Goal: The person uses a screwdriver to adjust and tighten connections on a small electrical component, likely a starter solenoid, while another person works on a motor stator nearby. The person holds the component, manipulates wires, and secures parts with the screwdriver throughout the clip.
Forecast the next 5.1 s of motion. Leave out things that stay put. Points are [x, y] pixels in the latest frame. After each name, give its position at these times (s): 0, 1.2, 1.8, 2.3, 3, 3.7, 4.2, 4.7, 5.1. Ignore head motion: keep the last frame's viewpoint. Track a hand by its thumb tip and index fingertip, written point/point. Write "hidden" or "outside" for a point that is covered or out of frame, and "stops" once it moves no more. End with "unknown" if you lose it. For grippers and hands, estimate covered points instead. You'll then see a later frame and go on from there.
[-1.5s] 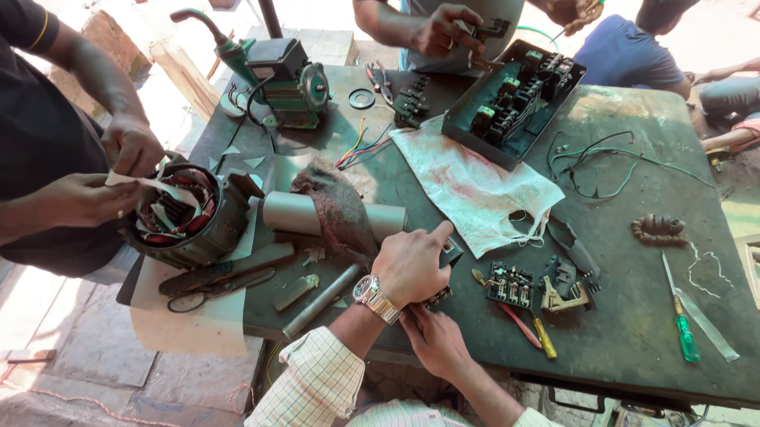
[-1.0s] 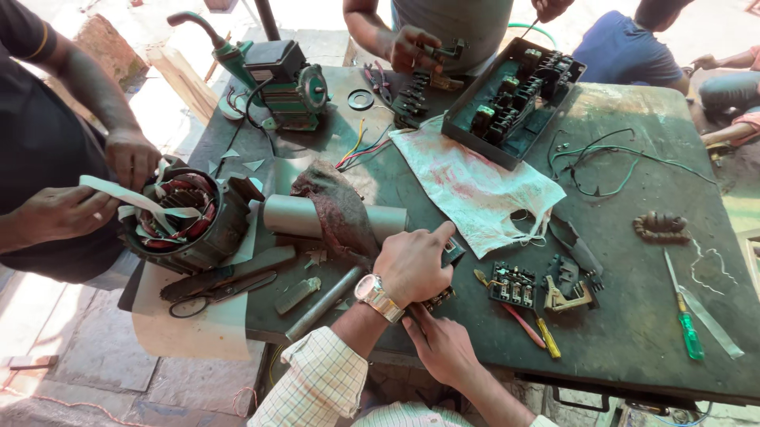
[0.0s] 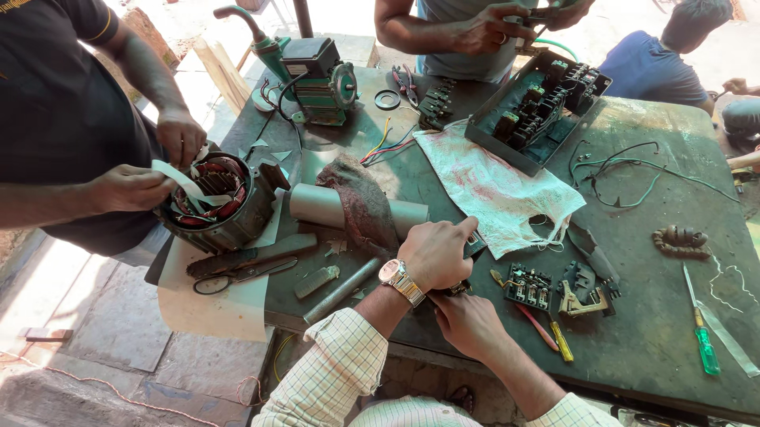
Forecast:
right hand: [440, 312]/[427, 291] [435, 300]/[433, 293] [429, 300]/[424, 295] stops

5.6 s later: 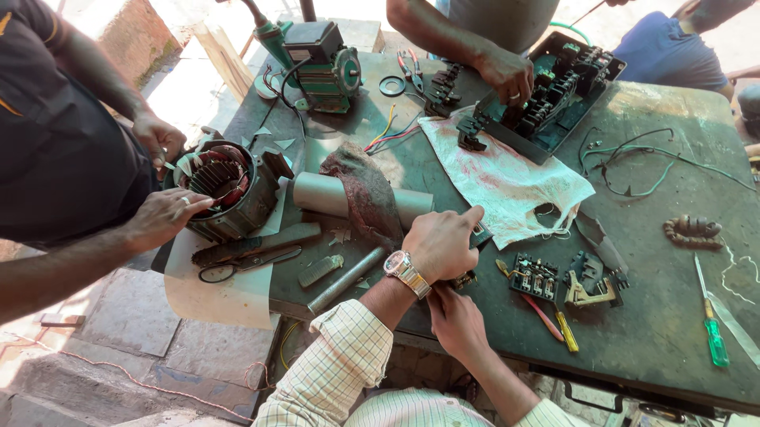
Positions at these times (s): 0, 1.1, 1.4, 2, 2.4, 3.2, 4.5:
slim metal hand tool: [438, 299] [437, 304] [435, 302] [435, 302] [433, 301] [451, 297] [453, 297]
right hand: [431, 292]/[426, 285] [429, 294]/[425, 284] [429, 296]/[425, 284] [428, 298]/[427, 283] [428, 297]/[427, 284] [441, 290]/[444, 276] [441, 282]/[435, 274]

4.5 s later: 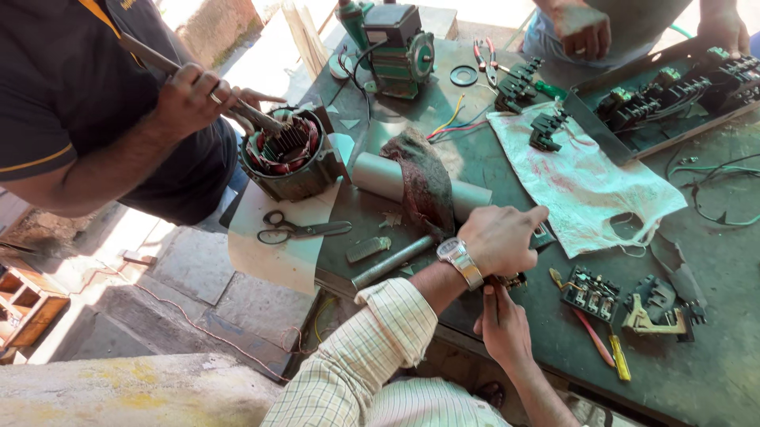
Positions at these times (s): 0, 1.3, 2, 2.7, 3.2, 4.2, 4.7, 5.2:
slim metal hand tool: [496, 301] [508, 309] [498, 303] [481, 304] [479, 302] [477, 302] [486, 301] [495, 300]
left hand: [525, 253]/[535, 221] [524, 250]/[534, 218] [527, 253]/[537, 221] [512, 254]/[519, 228] [515, 254]/[521, 227] [513, 253]/[525, 226] stops
right hand: [486, 283]/[480, 274] [498, 295]/[501, 286] [486, 292]/[485, 273] [468, 294]/[472, 279] [464, 297]/[481, 271] [469, 297]/[477, 278] [475, 284]/[470, 285] [486, 299]/[486, 285]

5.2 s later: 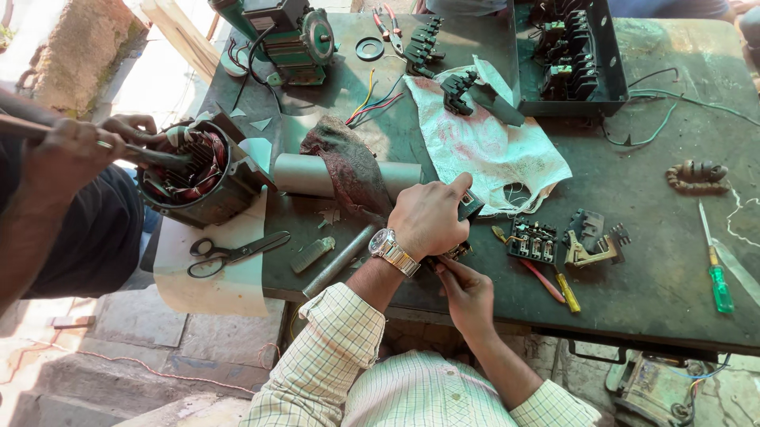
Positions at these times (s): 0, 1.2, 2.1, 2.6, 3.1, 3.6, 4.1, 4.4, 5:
small black electrical starter unit: [455, 230] [439, 229] [450, 224] [449, 228] stops
left hand: [456, 220]/[461, 191] [444, 207]/[451, 176] [454, 215]/[458, 185] [453, 218]/[457, 191] [454, 218]/[459, 189] [452, 221]/[455, 193] stops
right hand: [440, 269]/[438, 255] [462, 274]/[454, 267] [429, 256]/[422, 252] [429, 260]/[422, 252] [431, 260]/[423, 261] [432, 262]/[427, 251] stops

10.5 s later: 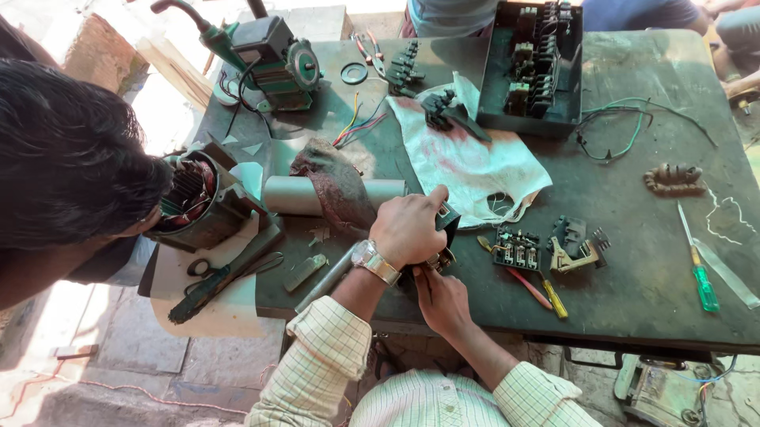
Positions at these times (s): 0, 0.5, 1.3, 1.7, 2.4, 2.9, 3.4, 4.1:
small black electrical starter unit: [433, 240] [415, 238] [429, 236] stops
slim metal hand tool: [426, 282] [435, 255] [433, 276] stops
left hand: [437, 230]/[439, 205] [422, 211]/[425, 183] [431, 229]/[432, 203] stops
right hand: [418, 274]/[418, 272] [440, 266]/[437, 247] [423, 265]/[417, 266] [425, 267]/[419, 268] [427, 268]/[421, 264] [425, 265]/[421, 269] [427, 265]/[421, 261] [425, 265]/[421, 270]

